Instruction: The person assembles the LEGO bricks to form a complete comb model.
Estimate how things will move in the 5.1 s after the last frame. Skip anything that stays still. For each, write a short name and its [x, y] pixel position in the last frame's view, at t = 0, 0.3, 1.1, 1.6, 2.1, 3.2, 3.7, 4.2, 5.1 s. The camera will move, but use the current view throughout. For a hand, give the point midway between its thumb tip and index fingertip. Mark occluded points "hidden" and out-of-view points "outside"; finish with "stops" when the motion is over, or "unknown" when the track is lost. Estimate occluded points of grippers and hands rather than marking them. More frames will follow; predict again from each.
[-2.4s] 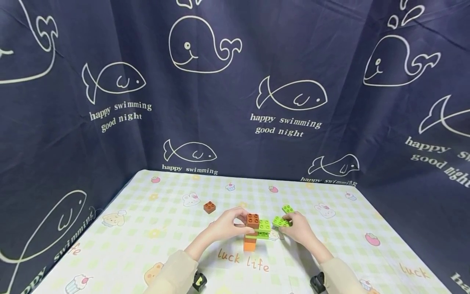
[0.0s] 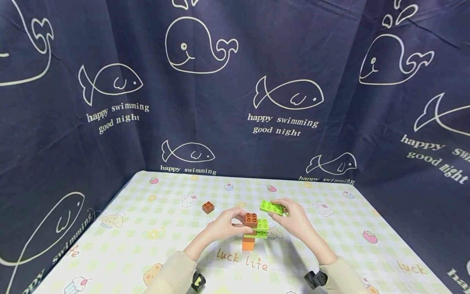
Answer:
lime green LEGO plate: [272, 207] [269, 207] [262, 210] [258, 214] stops
right hand: [275, 208] [271, 209] [263, 211] [261, 215] [259, 216] stops

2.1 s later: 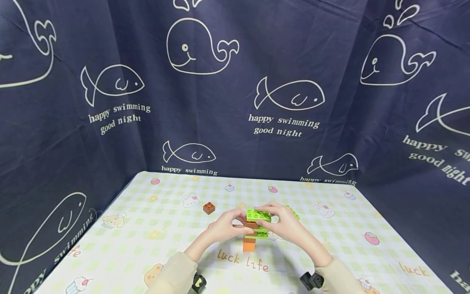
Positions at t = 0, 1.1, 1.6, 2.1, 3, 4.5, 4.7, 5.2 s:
left hand: [256, 228] [256, 228] [256, 228] [256, 229] [255, 228] [226, 202] [224, 200] [219, 199]

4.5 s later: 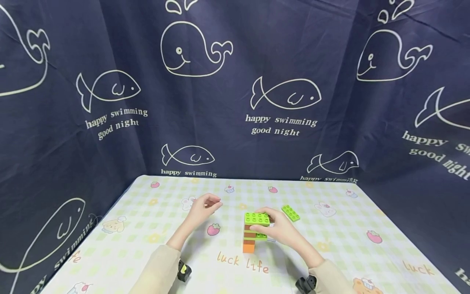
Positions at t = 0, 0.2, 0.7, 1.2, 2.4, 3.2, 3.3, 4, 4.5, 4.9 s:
brown square LEGO brick: [208, 211] [208, 211] [208, 211] [209, 210] [208, 209] [208, 208] [209, 208] [211, 206] [218, 204] [226, 203]
left hand: [224, 203] [222, 202] [218, 201] [215, 204] [212, 211] [213, 210] [213, 210] [216, 208] [223, 205] [231, 204]

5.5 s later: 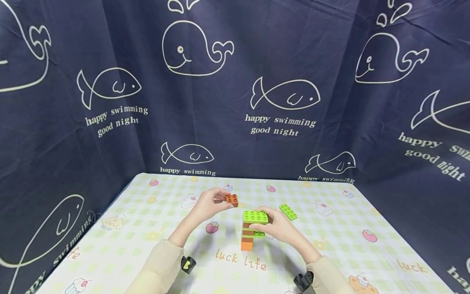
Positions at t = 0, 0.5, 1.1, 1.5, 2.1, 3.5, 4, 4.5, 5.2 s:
brown square LEGO brick: [231, 200] [237, 200] [243, 202] [245, 204] [249, 209] stops
left hand: [236, 201] [241, 201] [246, 203] [250, 206] [253, 210] [256, 213] stops

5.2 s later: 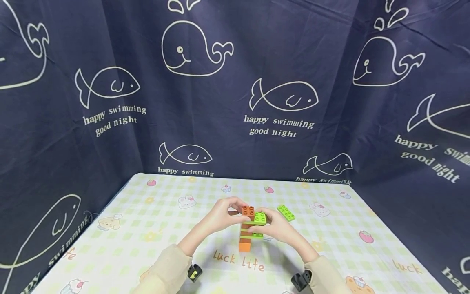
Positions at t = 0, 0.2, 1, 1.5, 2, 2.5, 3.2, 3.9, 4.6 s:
right hand: [254, 223] [255, 223] [271, 221] [277, 216] [283, 211] [288, 208] [292, 208] [294, 210] [293, 218]

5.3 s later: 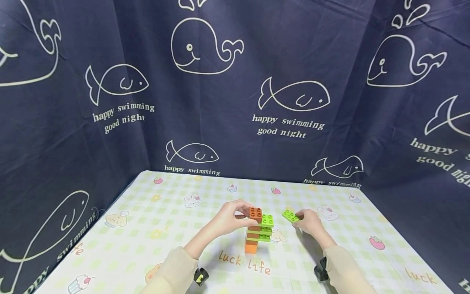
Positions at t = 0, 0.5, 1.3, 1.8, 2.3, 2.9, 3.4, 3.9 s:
lime green LEGO plate: [291, 216] [289, 218] [291, 217] [294, 211] [291, 207] [285, 203] [279, 201] [272, 202]
right hand: [300, 221] [297, 223] [296, 220] [297, 213] [294, 207] [288, 202] [281, 201] [273, 203]

